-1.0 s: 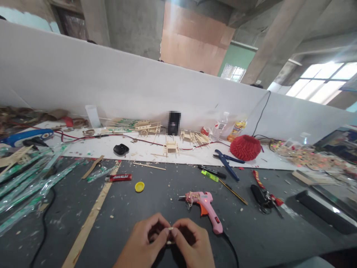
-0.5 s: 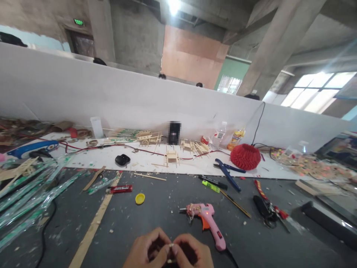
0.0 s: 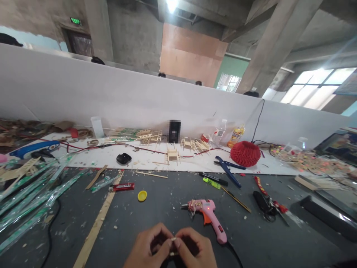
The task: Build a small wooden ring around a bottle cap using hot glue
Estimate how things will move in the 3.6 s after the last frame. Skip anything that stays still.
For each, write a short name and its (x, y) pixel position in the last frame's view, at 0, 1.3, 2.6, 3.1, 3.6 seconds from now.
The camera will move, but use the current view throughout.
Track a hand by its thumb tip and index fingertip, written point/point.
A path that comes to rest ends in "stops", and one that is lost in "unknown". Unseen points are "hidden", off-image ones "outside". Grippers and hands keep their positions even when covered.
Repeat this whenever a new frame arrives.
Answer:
small wooden ring: (173, 246) (174, 238) (155, 204) stops
left hand: (177, 237)/(171, 248) (174, 238)/(177, 244) (179, 259)/(176, 248) (135, 261)/(144, 250) (124, 188)/(123, 185)

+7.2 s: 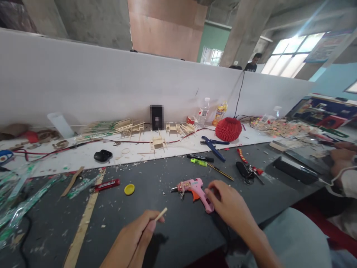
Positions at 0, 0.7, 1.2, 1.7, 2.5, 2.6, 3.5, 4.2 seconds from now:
blue pipe cutter: (212, 146) (208, 145) hidden hidden (153, 225) stops
thin wooden stick: (160, 215) (146, 206) (141, 201) (130, 202) (135, 208) (137, 207) stops
left hand: (153, 217)/(161, 219) (145, 208)/(152, 218) (136, 203)/(148, 208) (122, 205)/(140, 213) (126, 213)/(139, 210) (125, 212)/(138, 211) (124, 214)/(128, 226) (124, 213)/(131, 219)
right hand: (208, 187)/(209, 190) (210, 149)/(210, 144) unknown

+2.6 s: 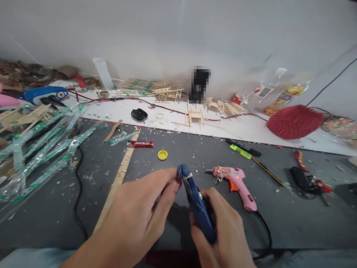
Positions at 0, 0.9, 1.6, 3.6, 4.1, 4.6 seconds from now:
blue pipe cutter: (196, 201) (201, 197) (199, 197) (200, 113) (214, 136) (239, 137)
thin wooden stick: (185, 178) (183, 176) (181, 174) hidden hidden (183, 148)
left hand: (174, 179)/(184, 182) (170, 180)/(173, 195) (168, 179)/(176, 187) (191, 94)/(185, 93) (188, 126)/(184, 124) (197, 145)/(192, 139)
right hand: (196, 219)/(195, 215) (200, 219)/(195, 216) (196, 219)/(194, 216) (205, 127)/(209, 119) (217, 145)/(220, 136) (235, 145)/(241, 139)

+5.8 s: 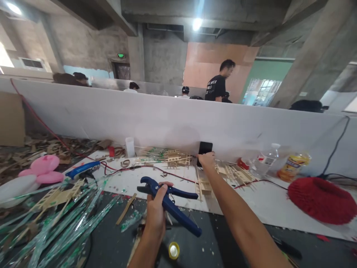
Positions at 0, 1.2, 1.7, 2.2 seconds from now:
right hand: (201, 153)/(206, 153) (205, 154)/(208, 152) (210, 158)/(213, 155) (209, 180)/(209, 173)

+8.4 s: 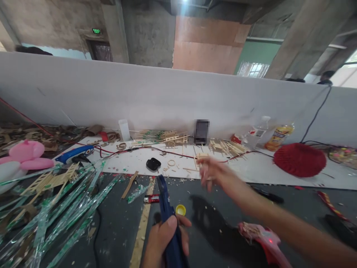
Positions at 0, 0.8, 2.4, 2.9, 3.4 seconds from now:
blue pipe cutter: (168, 220) outside hidden outside (217, 261)
thin wooden stick: hidden (208, 238) (208, 237) (206, 236) (199, 228)
left hand: (173, 210)/(189, 226) (213, 242)/(217, 259) (205, 238)/(215, 246) (198, 238)/(208, 252) (192, 232)/(196, 254)
right hand: (200, 163)/(196, 158) outside unknown

